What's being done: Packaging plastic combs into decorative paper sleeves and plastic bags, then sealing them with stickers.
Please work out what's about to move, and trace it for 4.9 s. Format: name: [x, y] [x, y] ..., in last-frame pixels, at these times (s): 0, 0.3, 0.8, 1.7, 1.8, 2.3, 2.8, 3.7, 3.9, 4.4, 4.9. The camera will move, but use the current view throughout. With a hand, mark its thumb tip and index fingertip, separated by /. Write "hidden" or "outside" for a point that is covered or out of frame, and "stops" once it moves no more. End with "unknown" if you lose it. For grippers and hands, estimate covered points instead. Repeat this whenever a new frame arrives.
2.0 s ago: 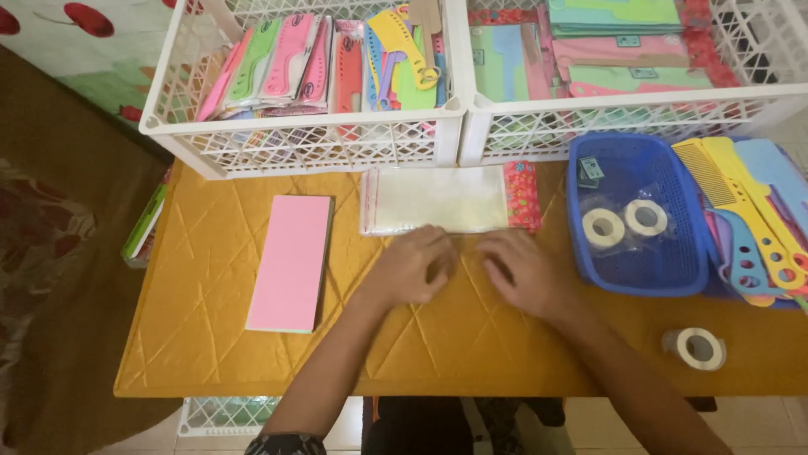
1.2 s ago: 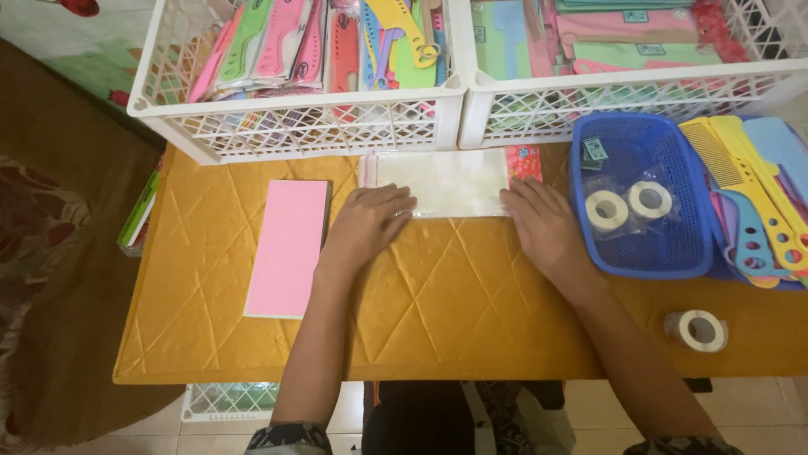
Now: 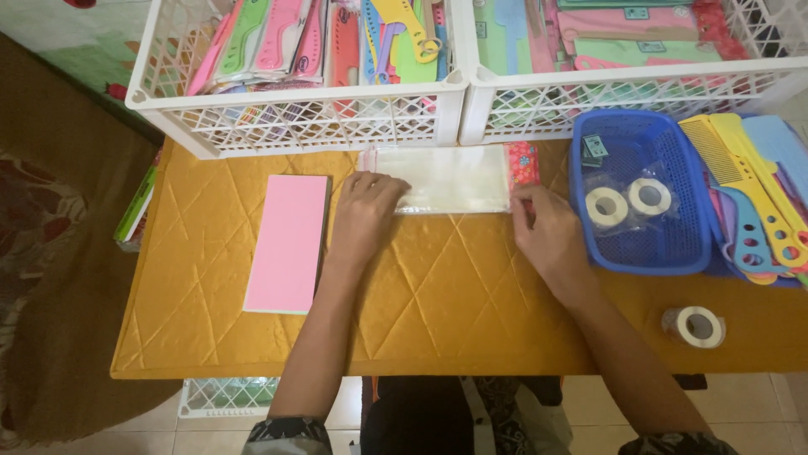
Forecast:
clear plastic bag with red floral header: [448, 178] [448, 180] [444, 170] [446, 248] [446, 248] [453, 246] [442, 246] stops
left hand: [397, 191]/[406, 188] [377, 178]/[385, 172] [356, 190]/[354, 188] [472, 350]/[465, 324] [472, 334]/[464, 320] [460, 318]/[458, 268] [290, 279]/[256, 246] [304, 263]/[250, 247] stops
right hand: [517, 201]/[516, 199] [525, 196]/[521, 190] [554, 146]/[547, 135] [491, 179]/[468, 175] [485, 175]/[463, 162] [457, 206]/[449, 176] [335, 207]/[327, 174] [315, 201]/[302, 166] [315, 200]/[305, 173] [315, 203]/[312, 179] [311, 195]/[313, 182]

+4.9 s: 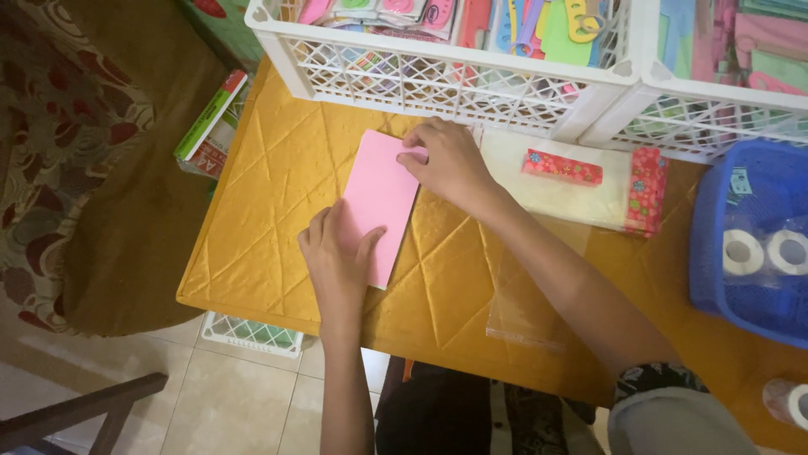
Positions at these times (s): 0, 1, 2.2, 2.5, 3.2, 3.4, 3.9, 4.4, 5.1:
clear plastic bag with red floral header: [543, 249] [543, 249] [543, 249] [542, 248] [563, 221] [556, 220] [557, 219] [555, 223] [573, 236]
pink paper card: [379, 206] [380, 201] [608, 242] [637, 254] [623, 370] [610, 369] [598, 360] [592, 349] [575, 297]
left hand: [386, 229]/[340, 201] [373, 226]/[337, 208] [530, 237]/[488, 241] [533, 288]/[501, 266] [553, 226]/[552, 220] [553, 226]/[548, 216] [579, 252]/[562, 222] [586, 264]/[573, 235] [594, 263]/[584, 251]
right hand: [403, 161]/[407, 147] [402, 146]/[403, 139] [595, 252]/[630, 202] [623, 259]/[662, 215] [626, 367]/[679, 320] [611, 365]/[657, 315] [601, 357]/[644, 305] [599, 347]/[647, 287] [588, 341]/[585, 363]

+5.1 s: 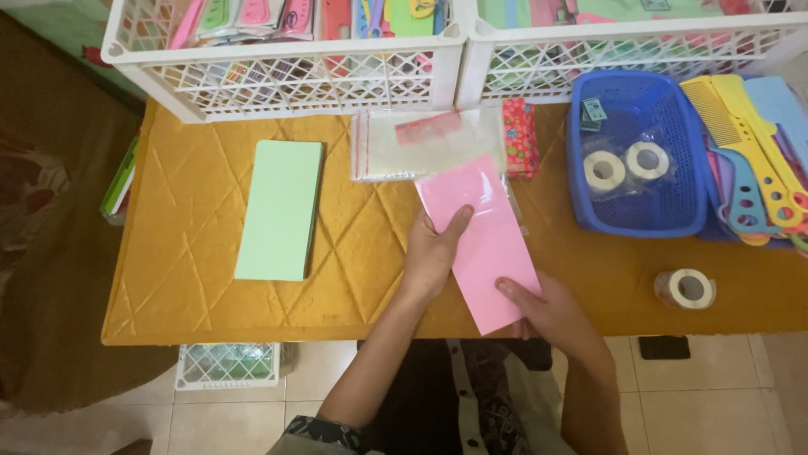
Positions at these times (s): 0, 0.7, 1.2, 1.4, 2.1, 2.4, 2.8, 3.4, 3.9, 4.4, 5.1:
clear plastic bag with red floral header: [454, 187] [453, 193] [464, 193] [452, 188] [442, 185] [437, 190] [438, 189] [455, 201] [443, 167] [442, 173] [437, 199]
pink paper card: [480, 244] [479, 226] [478, 218] [469, 208] [452, 195] [443, 195] [442, 195] [456, 202] [443, 168] [443, 178] [437, 203]
left hand: [476, 206]/[470, 199] [447, 185]/[442, 201] [469, 215]/[475, 207] [460, 207]/[464, 203] [449, 197]/[457, 194] [443, 194]/[441, 188] [455, 199]/[450, 193] [473, 206]/[456, 185] [455, 194]/[442, 162] [407, 188]/[402, 171] [420, 199]/[392, 190]
right hand: [501, 282]/[507, 303] [497, 298]/[489, 312] [487, 277]/[475, 280] [512, 283]/[521, 286] [496, 270]/[499, 270] [492, 278]/[488, 277] [489, 275]/[484, 273] [484, 246]/[501, 218] [469, 241]/[468, 203] [485, 214]/[506, 177] [467, 233]/[474, 204]

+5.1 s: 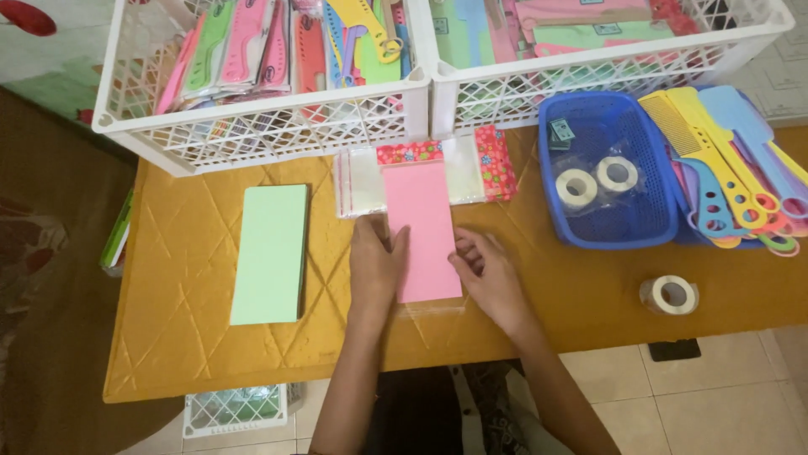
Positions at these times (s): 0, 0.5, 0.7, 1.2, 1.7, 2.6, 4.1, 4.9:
clear plastic bag with red floral header: [422, 227] [424, 227] [424, 227] [424, 227] [424, 227] [424, 227] [421, 226] [420, 200]
pink paper card: [422, 231] [425, 232] [425, 232] [425, 232] [425, 232] [425, 232] [422, 229] [422, 206]
small light blue label: hidden hidden hidden [557, 134] [555, 139] [570, 129] [462, 297] [469, 291]
left hand: [405, 230]/[377, 223] [509, 198]/[498, 143] [533, 171]/[534, 114] [550, 159]/[552, 106] [549, 157]/[548, 105] [564, 119]/[553, 138] [428, 271]/[384, 250] [431, 259]/[412, 247]
right hand: [453, 258]/[458, 230] [581, 159]/[578, 127] [590, 140]/[576, 111] [575, 153]/[567, 132] [570, 154]/[562, 131] [585, 133]/[561, 116] [472, 303]/[471, 291] [478, 297]/[487, 287]

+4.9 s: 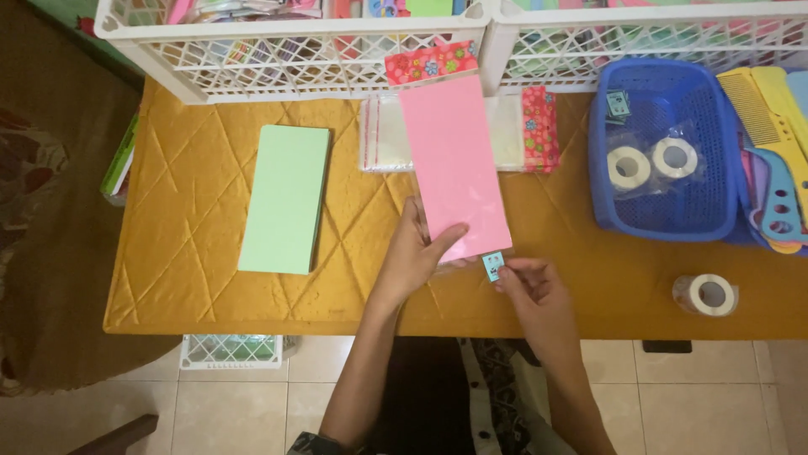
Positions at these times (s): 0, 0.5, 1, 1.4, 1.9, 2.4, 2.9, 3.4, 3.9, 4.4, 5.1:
clear plastic bag with red floral header: [456, 162] [449, 161] [450, 173] [447, 174] [448, 176] [459, 182] [450, 188] [447, 194] [453, 199] [457, 195] [452, 205]
pink paper card: [457, 169] [450, 164] [452, 176] [449, 177] [450, 178] [460, 186] [452, 193] [448, 198] [454, 201] [458, 199] [454, 209]
small light blue label: [494, 265] [498, 260] [500, 237] [500, 230] [500, 229] [499, 221] [496, 224] [499, 219] [467, 207] [477, 186] [455, 201]
left hand: [462, 227]/[441, 212] [468, 237]/[436, 209] [473, 242]/[443, 211] [472, 242]/[442, 189] [470, 241]/[440, 189] [482, 253]/[460, 196] [417, 183]/[498, 179] [407, 191]/[494, 173] [405, 190]/[509, 184] [411, 201]/[522, 193] [412, 183]/[492, 174]
right hand: [503, 273]/[512, 264] [511, 267]/[530, 254] [507, 260]/[540, 235] [516, 254]/[536, 249] [509, 270]/[510, 252] [491, 267]/[494, 240] [493, 276]/[489, 241] [478, 289]/[480, 245] [472, 305]/[478, 256] [458, 285]/[465, 221] [457, 298]/[450, 227]

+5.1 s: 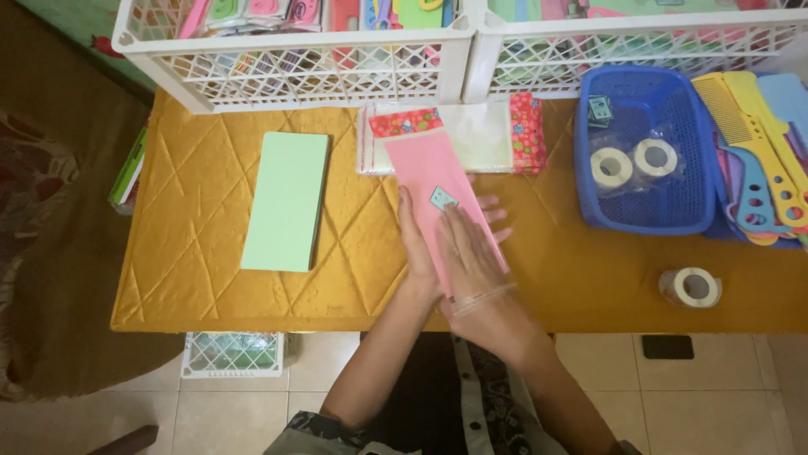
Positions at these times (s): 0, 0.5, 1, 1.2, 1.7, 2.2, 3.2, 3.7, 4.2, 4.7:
small light blue label: [443, 200] [453, 199] [453, 197] [446, 208] [454, 216] [470, 199] [476, 190] [473, 189] [469, 173] [468, 178]
left hand: [402, 183]/[478, 175] [410, 191]/[485, 183] [424, 189]/[501, 187] [410, 193]/[499, 194] [411, 192]/[505, 204] [403, 198]/[498, 196] [407, 197]/[499, 195] [408, 184]/[495, 197] [431, 190]/[437, 175] [441, 187]/[420, 161]
right hand: [447, 294]/[439, 224] [447, 291]/[446, 221] [437, 306]/[446, 220] [435, 295]/[443, 223] [430, 309]/[440, 245] [425, 296]/[440, 225] [441, 267]/[452, 216] [426, 346]/[438, 273] [486, 338]/[471, 315] [470, 205]/[489, 165]

